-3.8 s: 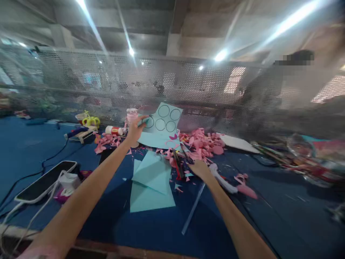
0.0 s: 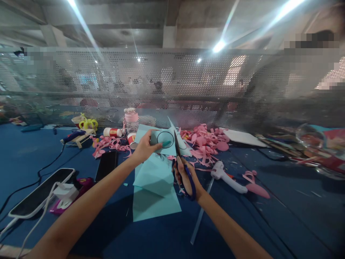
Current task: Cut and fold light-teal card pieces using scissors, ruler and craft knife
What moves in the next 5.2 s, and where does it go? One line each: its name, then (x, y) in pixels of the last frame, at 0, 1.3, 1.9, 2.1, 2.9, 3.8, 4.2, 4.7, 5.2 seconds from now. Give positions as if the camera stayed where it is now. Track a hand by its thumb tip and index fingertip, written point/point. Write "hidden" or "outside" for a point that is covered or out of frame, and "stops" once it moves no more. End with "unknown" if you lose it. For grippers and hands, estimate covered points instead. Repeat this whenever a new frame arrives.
blue-handled scissors: (180, 163) (189, 157) (180, 165) (182, 164) (185, 163) (177, 157) (173, 154) (179, 161) (176, 165)
teal card sheet with drawn circles: (171, 138) (174, 147) (182, 154) stops
small teal card piece with one circle: hidden (158, 141) (166, 137) (168, 140) (157, 125) (156, 138) (157, 139) (160, 132) (167, 130)
left hand: (165, 144)/(160, 134) (160, 144)/(155, 136) (163, 140)/(159, 145) (168, 146)/(165, 150) (146, 128)/(154, 129) (150, 138)/(155, 140) (149, 138)/(154, 140) (162, 141)/(160, 130) (163, 147)/(167, 134)
right hand: (175, 162)/(175, 169) (185, 152)/(182, 163) (175, 163)/(170, 167) (177, 161)/(173, 166) (175, 159)/(171, 159) unknown

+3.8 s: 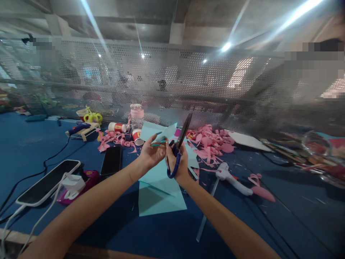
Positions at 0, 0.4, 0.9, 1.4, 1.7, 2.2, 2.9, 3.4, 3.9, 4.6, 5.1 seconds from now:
blue-handled scissors: (186, 155) (183, 152) (187, 160) (184, 163) (186, 161) (183, 164) (184, 163) (184, 163) (186, 161) stops
small teal card piece with one circle: (165, 135) (166, 137) (170, 129) (178, 128) (177, 131) (170, 133) (173, 136) (174, 137) (175, 139) stops
left hand: (158, 135)/(164, 138) (157, 135)/(163, 137) (172, 139)/(169, 128) (173, 145)/(176, 132) (173, 143)/(175, 129) (172, 137)/(166, 125) (175, 141)/(171, 128) (173, 143)/(171, 136) (175, 145)/(172, 137) (176, 146)/(173, 138) (176, 148)/(174, 140)

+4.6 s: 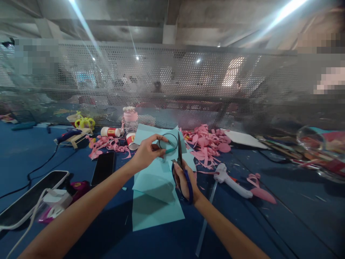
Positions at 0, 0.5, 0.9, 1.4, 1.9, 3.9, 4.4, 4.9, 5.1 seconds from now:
small teal card piece with one circle: (169, 143) (169, 144) (170, 145) (169, 145) (170, 146) (167, 148) (166, 150) (163, 150) (162, 150)
left hand: (169, 151)/(166, 142) (170, 152)/(167, 143) (170, 153)/(167, 144) (168, 153)/(167, 144) (168, 154)/(167, 145) (163, 156)/(165, 147) (161, 156)/(164, 148) (158, 156)/(162, 148) (157, 155)/(162, 149)

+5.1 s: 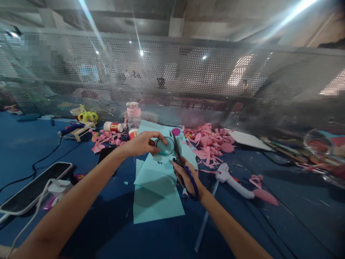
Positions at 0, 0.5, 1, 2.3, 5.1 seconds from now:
left hand: (161, 152)/(165, 145) (161, 152)/(165, 145) (160, 151)/(165, 145) (177, 145)/(168, 149) (174, 146)/(164, 149)

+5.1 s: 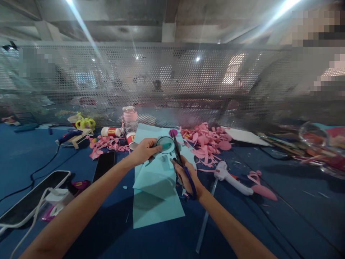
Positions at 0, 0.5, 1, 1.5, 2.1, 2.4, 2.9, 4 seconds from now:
blue-handled scissors: (180, 162) (179, 162) (178, 162) (177, 162) (177, 161) (186, 157) (189, 158) (180, 162)
small teal card piece with one circle: (165, 145) (163, 145) (162, 145) (160, 145) (158, 147) (162, 154) (165, 155) (166, 146)
left hand: (169, 148)/(160, 151) (165, 149)/(160, 152) (163, 150)/(159, 152) (163, 151)/(156, 152) (158, 153)/(152, 153) (163, 157)/(157, 154) (165, 151)/(160, 152) (170, 148)/(167, 159)

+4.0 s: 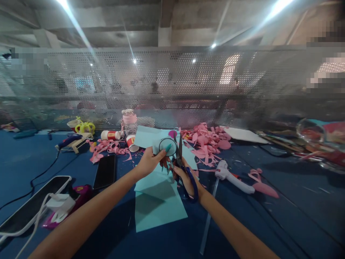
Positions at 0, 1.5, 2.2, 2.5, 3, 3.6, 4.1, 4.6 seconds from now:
left hand: (170, 149)/(168, 160) (173, 152)/(170, 160) (173, 151)/(169, 161) (171, 150)/(167, 161) (173, 151)/(164, 162) (173, 151)/(163, 161) stops

